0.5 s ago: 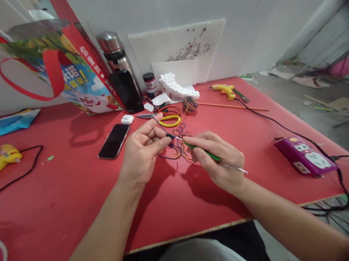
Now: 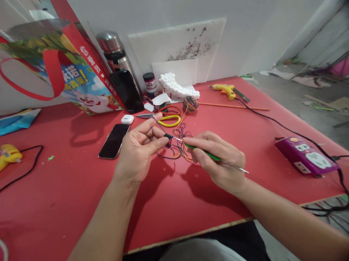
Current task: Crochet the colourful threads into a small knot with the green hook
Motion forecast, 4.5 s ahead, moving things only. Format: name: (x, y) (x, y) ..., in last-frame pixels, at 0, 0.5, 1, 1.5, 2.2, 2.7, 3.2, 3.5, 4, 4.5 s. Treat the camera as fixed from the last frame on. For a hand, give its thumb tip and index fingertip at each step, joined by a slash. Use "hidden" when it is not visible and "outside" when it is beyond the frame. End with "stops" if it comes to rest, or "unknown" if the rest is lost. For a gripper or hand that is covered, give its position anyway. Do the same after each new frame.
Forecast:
green crochet hook: (210, 155) (211, 155) (214, 151) (220, 148) (210, 142) (201, 133) (200, 134) (206, 136) (213, 142) (214, 140)
colourful thread crochet piece: (168, 140) (165, 142) (165, 143) (166, 148) (177, 147) (177, 138) (177, 139) (180, 144) (182, 143) (184, 142)
left hand: (179, 139)/(167, 116) (173, 144)/(166, 117) (171, 144)/(169, 118) (172, 148)/(179, 128) (183, 145)/(187, 125) (183, 138)/(176, 118) (190, 143)/(180, 120) (189, 149)/(185, 123) (193, 150)/(186, 124) (187, 137)/(183, 124)
right hand: (192, 150)/(179, 142) (192, 150)/(180, 145) (194, 148)/(182, 147) (198, 148)/(188, 149) (201, 143)/(194, 143) (199, 128)/(196, 136) (199, 128)/(197, 139) (194, 132)/(190, 136) (190, 139)/(183, 138) (192, 137)/(187, 134)

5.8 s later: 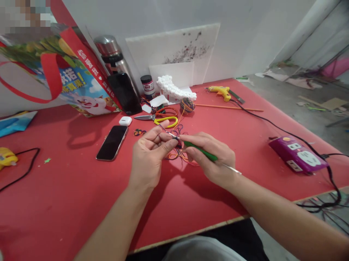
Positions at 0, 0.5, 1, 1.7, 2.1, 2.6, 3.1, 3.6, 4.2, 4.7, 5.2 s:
green crochet hook: (203, 152) (211, 144) (213, 146) (219, 145) (209, 139) (208, 138) (201, 152) (216, 146) (220, 145) (220, 144) (210, 140)
colourful thread crochet piece: (178, 143) (173, 144) (169, 147) (169, 158) (179, 147) (178, 143) (180, 144) (170, 152) (170, 158) (170, 157) (181, 150)
left hand: (185, 140)/(171, 126) (182, 145)/(174, 123) (178, 148)/(174, 123) (175, 159)/(187, 136) (191, 151)/(182, 127) (189, 144)/(177, 123) (190, 143)/(179, 128) (177, 146)/(179, 128) (178, 158)/(187, 138) (176, 154)/(183, 137) (188, 150)/(184, 132)
right hand: (187, 149)/(176, 139) (195, 145)/(185, 141) (192, 147)/(185, 142) (203, 152)/(195, 148) (198, 139)/(192, 137) (195, 135)/(189, 136) (186, 149)/(181, 142) (196, 147)/(189, 145) (201, 147)/(195, 146) (201, 144)/(196, 145) (198, 137)/(192, 139)

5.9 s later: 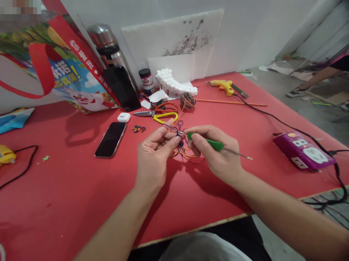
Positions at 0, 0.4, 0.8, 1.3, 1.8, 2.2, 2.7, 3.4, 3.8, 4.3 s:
green crochet hook: (208, 143) (208, 151) (218, 147) (222, 148) (224, 145) (219, 138) (209, 137) (203, 150) (205, 149) (207, 151)
colourful thread crochet piece: (181, 141) (178, 145) (168, 150) (168, 153) (163, 155) (170, 153) (182, 143) (181, 143) (181, 143) (174, 149)
left hand: (189, 137)/(176, 120) (185, 140)/(179, 122) (176, 146)/(179, 126) (177, 148)/(183, 131) (171, 149)/(181, 135) (178, 148)/(181, 131) (185, 139)/(184, 127) (191, 136)/(179, 122) (190, 137)/(181, 123) (181, 141)/(178, 122)
right hand: (190, 137)/(185, 136) (190, 150)/(181, 142) (196, 145)/(188, 143) (197, 147)/(190, 150) (200, 144)/(196, 147) (201, 136)/(197, 139) (197, 132)/(192, 135) (186, 148)/(180, 141) (188, 144)/(182, 142) (190, 149)/(183, 143)

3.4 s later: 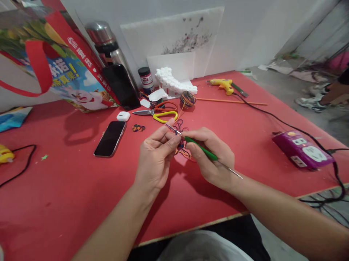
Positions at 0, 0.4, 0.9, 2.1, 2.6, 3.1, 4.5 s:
green crochet hook: (203, 149) (205, 148) (207, 149) (207, 155) (210, 140) (205, 138) (199, 134)
colourful thread crochet piece: (181, 141) (181, 141) (174, 147) (155, 151) (171, 148) (181, 141) (182, 137)
left hand: (191, 134)/(179, 121) (190, 135)/(181, 122) (181, 140)/(178, 121) (160, 141)/(170, 128) (178, 143)/(177, 131) (194, 146)/(183, 127) (188, 144)/(181, 127)
right hand: (186, 147)/(180, 140) (188, 143)/(182, 141) (190, 147)/(183, 141) (185, 151)/(178, 150) (196, 138)/(188, 138) (192, 132)/(184, 135) (183, 135)/(185, 131)

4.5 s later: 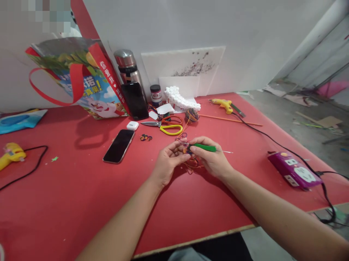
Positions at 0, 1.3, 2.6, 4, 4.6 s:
green crochet hook: (204, 147) (205, 148) (211, 149) (207, 150) (206, 150)

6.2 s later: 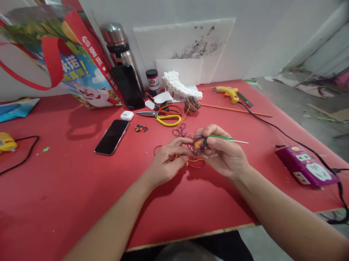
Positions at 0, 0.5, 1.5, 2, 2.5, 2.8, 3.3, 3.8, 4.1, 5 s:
green crochet hook: (219, 138) (213, 142) (219, 141) (212, 140) (212, 145) (214, 146) (217, 145) (217, 145) (216, 146) (214, 141)
colourful thread crochet piece: (200, 146) (193, 151) (200, 154) (186, 139) (184, 141) (186, 143) (186, 144) (187, 145) (187, 145) (192, 150)
left hand: (193, 156)/(199, 160) (178, 134)/(184, 133) (181, 152)/(178, 163) (193, 144)/(177, 121) (191, 145)/(173, 117) (193, 144)/(175, 117) (190, 142)/(174, 117) (191, 144)/(173, 116) (190, 145)/(171, 115) (196, 151)/(181, 120)
right hand: (203, 139)/(207, 135) (196, 145)/(198, 142) (207, 148)/(206, 145) (191, 139)/(195, 134) (192, 141)/(192, 138) (191, 143)/(195, 138) (203, 134)/(197, 137) (202, 135)/(198, 137) (201, 136)/(196, 137) (203, 134)/(200, 141)

